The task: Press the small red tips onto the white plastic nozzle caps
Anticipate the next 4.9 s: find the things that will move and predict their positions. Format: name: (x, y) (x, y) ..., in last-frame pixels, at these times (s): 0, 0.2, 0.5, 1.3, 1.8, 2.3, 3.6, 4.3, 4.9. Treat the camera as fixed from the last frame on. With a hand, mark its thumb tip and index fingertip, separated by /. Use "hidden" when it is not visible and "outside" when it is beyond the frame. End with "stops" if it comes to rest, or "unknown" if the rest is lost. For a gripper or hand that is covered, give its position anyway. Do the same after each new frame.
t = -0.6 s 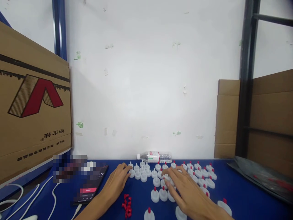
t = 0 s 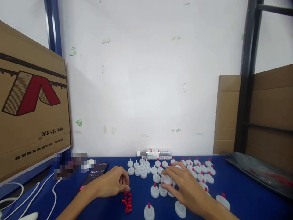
white plastic nozzle cap: (167, 180) (166, 180) (166, 181) (162, 191) (162, 193) (175, 163) hidden (218, 170) (218, 170)
white plastic nozzle cap: (131, 171) (131, 171) (131, 171) (131, 171) (131, 171) (131, 171) (132, 171) (159, 191) (166, 177)
small red tip: hidden (133, 191) (133, 179) (154, 190) (154, 191) (169, 161) hidden (217, 165) (217, 165)
left hand: (130, 189)/(128, 188) (129, 190)/(129, 189) (134, 174)/(135, 177) (155, 192)/(156, 191) (157, 191)/(156, 207) (131, 168)/(135, 170) (131, 170)/(132, 174) (153, 190)/(153, 194) (135, 185)/(136, 187)
right hand: (163, 185)/(161, 178) (163, 186)/(161, 179) (164, 184)/(159, 179) (159, 201)/(161, 188) (163, 203)/(161, 187) (173, 163)/(172, 161) unknown

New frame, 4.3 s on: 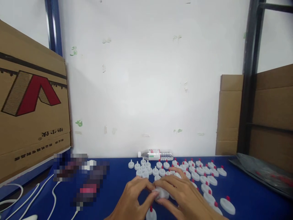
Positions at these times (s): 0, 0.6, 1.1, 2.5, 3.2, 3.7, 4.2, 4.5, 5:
white plastic nozzle cap: (161, 194) (168, 179) (166, 181) (191, 152) (204, 159) hidden hidden hidden hidden
white plastic nozzle cap: hidden hidden hidden (139, 173) (133, 182) (145, 177) (169, 181) (169, 184) (168, 189)
small red tip: hidden (134, 193) (140, 182) (185, 150) hidden hidden hidden hidden hidden
left hand: (155, 192)/(155, 196) (137, 187)/(138, 189) (140, 183)/(142, 185) (133, 176)/(138, 166) (132, 176)/(134, 179) (142, 177)/(141, 181) (141, 183)/(144, 186) (131, 199)/(131, 199) (133, 198)/(133, 201)
right hand: (158, 200)/(152, 186) (167, 182)/(162, 174) (164, 189)/(160, 178) (188, 151)/(187, 150) (203, 157)/(204, 153) (185, 155)/(182, 151) (166, 186)/(163, 179) (166, 188)/(163, 183) (165, 193)/(161, 188)

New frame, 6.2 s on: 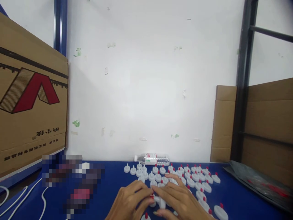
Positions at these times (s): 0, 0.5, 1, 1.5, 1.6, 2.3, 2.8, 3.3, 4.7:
white plastic nozzle cap: (161, 202) (161, 209) (180, 166) (196, 159) (199, 159) (222, 194) stops
white plastic nozzle cap: hidden (141, 181) (141, 181) (141, 181) (141, 181) (141, 181) (141, 181) (141, 181) (151, 185)
small red tip: (152, 197) (164, 178) (174, 164) (190, 156) (195, 156) (223, 188) stops
small red tip: hidden hidden hidden hidden hidden (122, 205) (126, 201) (129, 189) hidden
left hand: (152, 197)/(156, 199) (156, 204)/(152, 219) (124, 169)/(125, 175) (128, 182)/(125, 190) (125, 181)/(120, 192) (123, 204)/(123, 203) (128, 203)/(126, 203) (126, 190)/(128, 192) (136, 183)/(142, 181)
right hand: (158, 213)/(152, 189) outside/(152, 195) (178, 166)/(175, 165) (189, 155)/(193, 157) (193, 157)/(197, 160) (200, 163)/(205, 168) (166, 189)/(163, 195) (169, 188)/(169, 197) (151, 189)/(143, 181)

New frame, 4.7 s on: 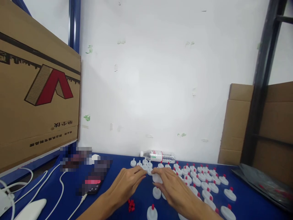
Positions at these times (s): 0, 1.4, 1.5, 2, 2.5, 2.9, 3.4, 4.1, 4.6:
white plastic nozzle cap: (157, 178) (157, 180) (156, 181) (156, 184) (154, 185) (162, 175) (167, 167) (165, 172) (166, 175)
small red tip: hidden hidden (151, 178) (150, 184) (156, 175) (160, 168) (164, 160) (159, 168) (184, 173)
left hand: (143, 176)/(149, 175) (149, 179)/(155, 176) (149, 180)/(153, 178) (151, 182)/(148, 192) (148, 183)/(147, 191) (136, 173)/(138, 175) (133, 198)/(131, 193) (134, 200)/(133, 197) (136, 198)/(134, 194)
right hand: (158, 182)/(150, 174) (162, 181)/(153, 181) (161, 179)/(153, 179) (160, 185)/(150, 182) (158, 192)/(153, 196) (164, 175)/(156, 169) (167, 168)/(163, 159) (167, 173)/(158, 164) (166, 176)/(158, 170)

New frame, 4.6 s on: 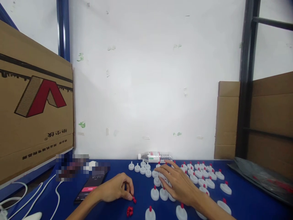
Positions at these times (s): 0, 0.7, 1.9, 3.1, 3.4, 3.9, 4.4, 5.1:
white plastic nozzle cap: (163, 176) (218, 180) hidden hidden hidden hidden hidden hidden
white plastic nozzle cap: (155, 174) (155, 174) (155, 174) (148, 175) (147, 175) (146, 174) (144, 182) (142, 189)
small red tip: (179, 172) (210, 175) hidden hidden hidden hidden hidden hidden
small red tip: (133, 198) (133, 195) hidden (140, 175) (141, 177) (141, 175) (137, 185) (136, 192)
left hand: (134, 202)/(133, 198) (133, 196)/(131, 193) (134, 179)/(134, 181) (141, 172)/(142, 175) (143, 175)/(144, 179) (143, 177)/(142, 177) (139, 188)/(146, 180) (139, 195)/(143, 189)
right hand: (162, 177)/(154, 171) (211, 173)/(211, 175) (157, 169)/(156, 174) (153, 184)/(145, 173) (152, 183)/(144, 173) (154, 178)/(146, 177) (153, 187)/(147, 191) (152, 197)/(147, 209)

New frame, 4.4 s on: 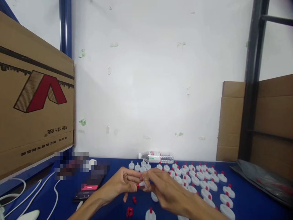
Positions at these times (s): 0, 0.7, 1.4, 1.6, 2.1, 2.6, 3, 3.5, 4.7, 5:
white plastic nozzle cap: (145, 183) (144, 189) (153, 164) (156, 158) (156, 168) hidden hidden hidden hidden hidden
white plastic nozzle cap: (149, 174) (149, 174) (149, 174) (149, 174) (149, 174) (149, 174) (149, 175) (147, 181) (140, 182) (140, 184)
small red tip: (138, 185) (137, 192) (148, 161) (151, 158) (154, 164) hidden hidden hidden hidden hidden
small red tip: hidden hidden (134, 199) (134, 199) (136, 199) (137, 199) (137, 198) (137, 175) (136, 183) (138, 184)
left hand: (140, 189)/(147, 180) (140, 196)/(144, 190) (142, 181)/(143, 179) (135, 198)/(137, 193) (138, 207)/(139, 203) (140, 204)/(138, 201) (138, 202)/(137, 199) (139, 175)/(139, 179) (136, 187)/(146, 172) (143, 192)/(152, 180)
right hand: (155, 188)/(149, 192) (154, 198)/(149, 211) (154, 167)/(150, 166) (157, 160)/(151, 162) (157, 170)/(153, 172) (150, 171)/(146, 174) (148, 175)/(148, 183) (144, 188)/(143, 180) (146, 183)/(135, 194) (146, 189)/(133, 193)

